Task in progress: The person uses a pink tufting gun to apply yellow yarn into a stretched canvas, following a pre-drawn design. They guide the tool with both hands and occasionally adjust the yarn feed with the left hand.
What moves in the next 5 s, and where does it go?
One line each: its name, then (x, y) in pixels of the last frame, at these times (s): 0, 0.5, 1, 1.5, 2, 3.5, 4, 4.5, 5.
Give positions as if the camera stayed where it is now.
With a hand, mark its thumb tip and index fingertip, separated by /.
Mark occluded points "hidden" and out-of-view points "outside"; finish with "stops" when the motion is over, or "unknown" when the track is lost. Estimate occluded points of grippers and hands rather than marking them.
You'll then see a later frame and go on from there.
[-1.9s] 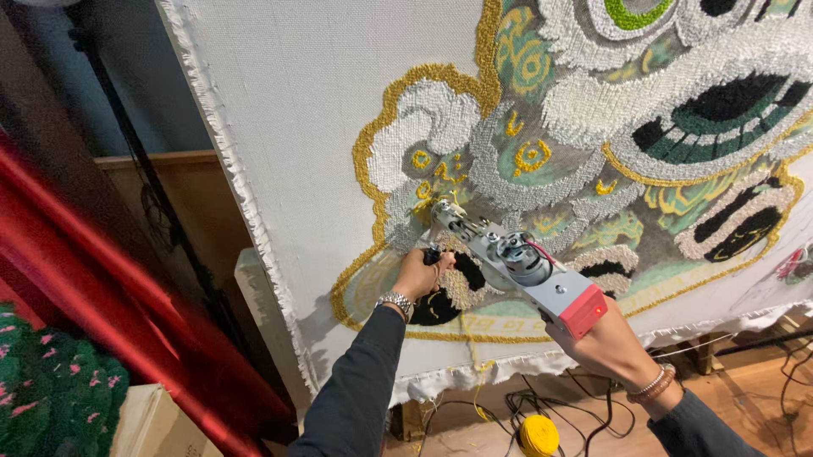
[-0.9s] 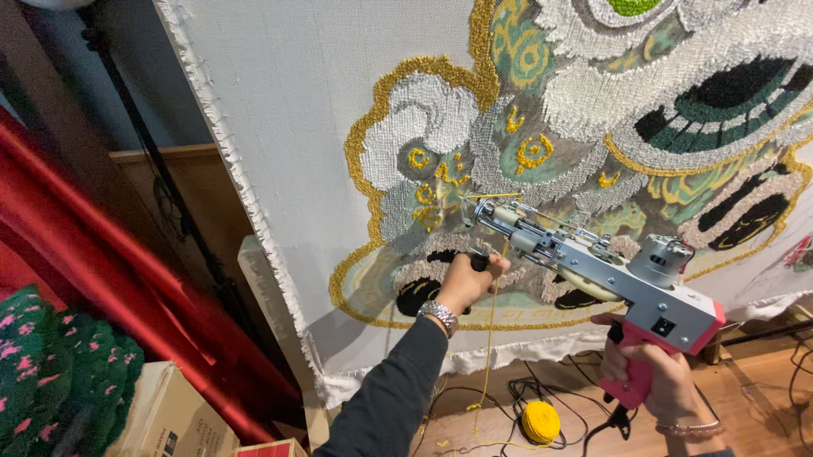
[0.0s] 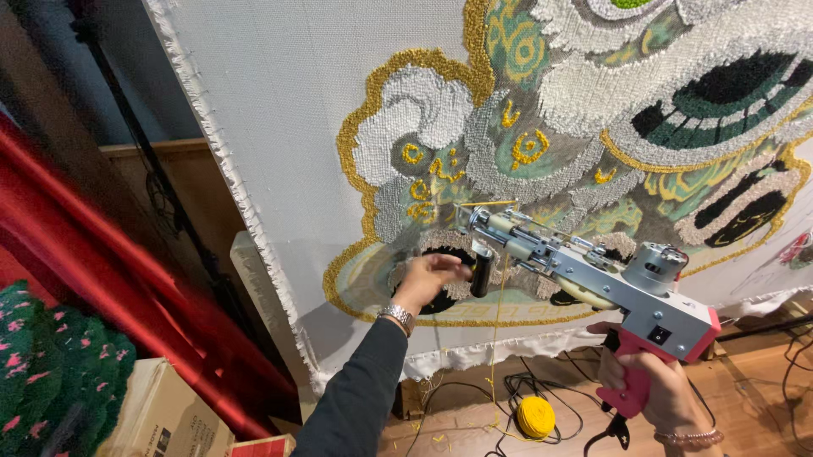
pink and silver tufting gun: (607, 282) (577, 281) (569, 270) (552, 246) (527, 239) (537, 235) (535, 242) (530, 243) (541, 252)
left hand: (460, 268)/(459, 260) (490, 274)/(492, 280) (484, 280)/(480, 287) (480, 261)/(478, 267) (460, 243)/(460, 246) (455, 244)/(454, 240) (447, 246)/(446, 249) (444, 247)/(442, 244) (460, 254)/(455, 245)
right hand: (625, 357)/(595, 331) (603, 350)/(575, 328) (595, 332)/(568, 314) (579, 304)/(572, 305) (573, 273)/(562, 237) (579, 271)/(571, 241) (564, 284)/(567, 267) (558, 293)/(553, 269) (567, 311)/(553, 290)

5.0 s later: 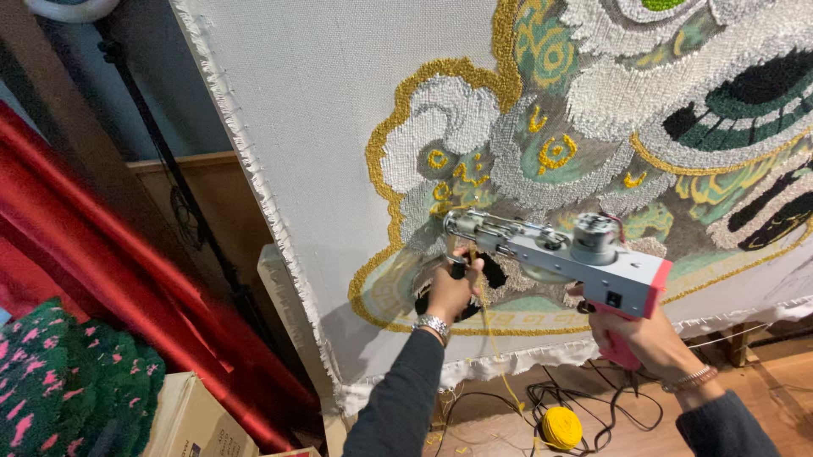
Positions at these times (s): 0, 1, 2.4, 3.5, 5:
pink and silver tufting gun: (565, 259) (588, 291) (547, 270) stops
left hand: (480, 262)/(474, 253) (483, 295)/(491, 295) (454, 261)/(442, 274) (463, 263)/(455, 275) (468, 257)/(465, 256)
right hand: (596, 320)/(580, 298) (614, 358)/(585, 335) (540, 324)/(525, 319) (549, 337)/(539, 329) (556, 337)/(545, 323)

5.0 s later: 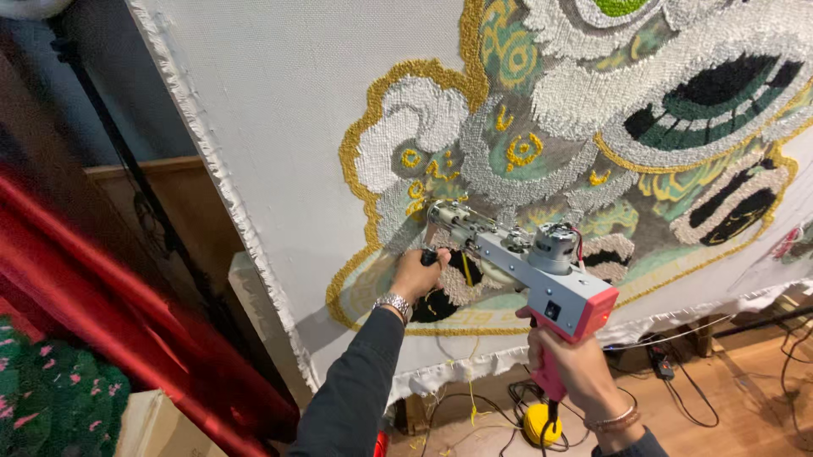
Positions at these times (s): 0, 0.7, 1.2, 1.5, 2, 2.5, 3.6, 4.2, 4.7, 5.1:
pink and silver tufting gun: (531, 270) (603, 280) (600, 288) (599, 287) (593, 288) (590, 291) (600, 299) (599, 296) (586, 279) (567, 252)
left hand: (450, 256)/(447, 254) (499, 257)/(499, 256) (438, 227)/(425, 216) (426, 218)/(423, 217) (426, 220)/(423, 220) (433, 227)/(427, 227) (448, 248)/(442, 215) (450, 248)/(436, 216) (491, 283)/(482, 271) (491, 287)/(493, 295)
right hand: (537, 332)/(526, 319) (621, 350)/(589, 328) (613, 361)/(580, 338) (613, 366)/(580, 341) (608, 367)/(577, 343) (606, 370)/(574, 346) (617, 378)/(583, 354) (620, 376)/(585, 353) (630, 346)/(589, 334) (613, 274)/(599, 281)

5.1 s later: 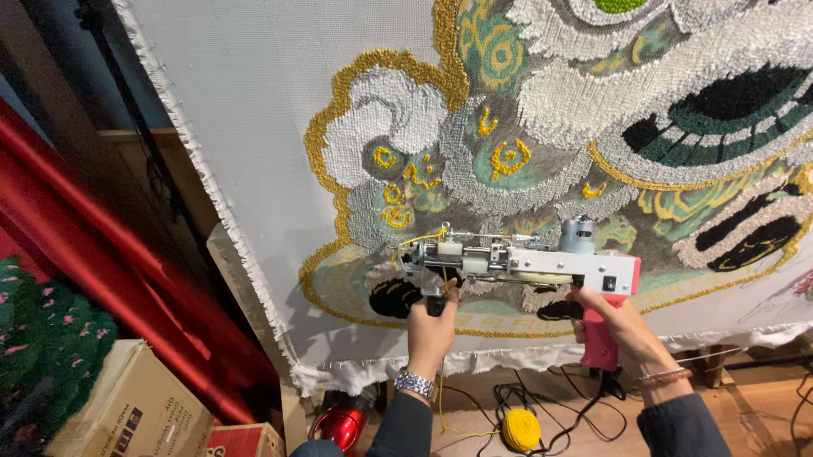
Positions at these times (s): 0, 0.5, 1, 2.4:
pink and silver tufting gun: (540, 264) (548, 273) (553, 285) (548, 297)
left hand: (456, 290)/(460, 298) (458, 291)/(458, 299) (421, 306)/(426, 279) (434, 318)/(445, 297)
right hand: (585, 294)/(574, 298) (607, 293)/(584, 307) (606, 309)/(583, 321) (603, 326)/(591, 324)

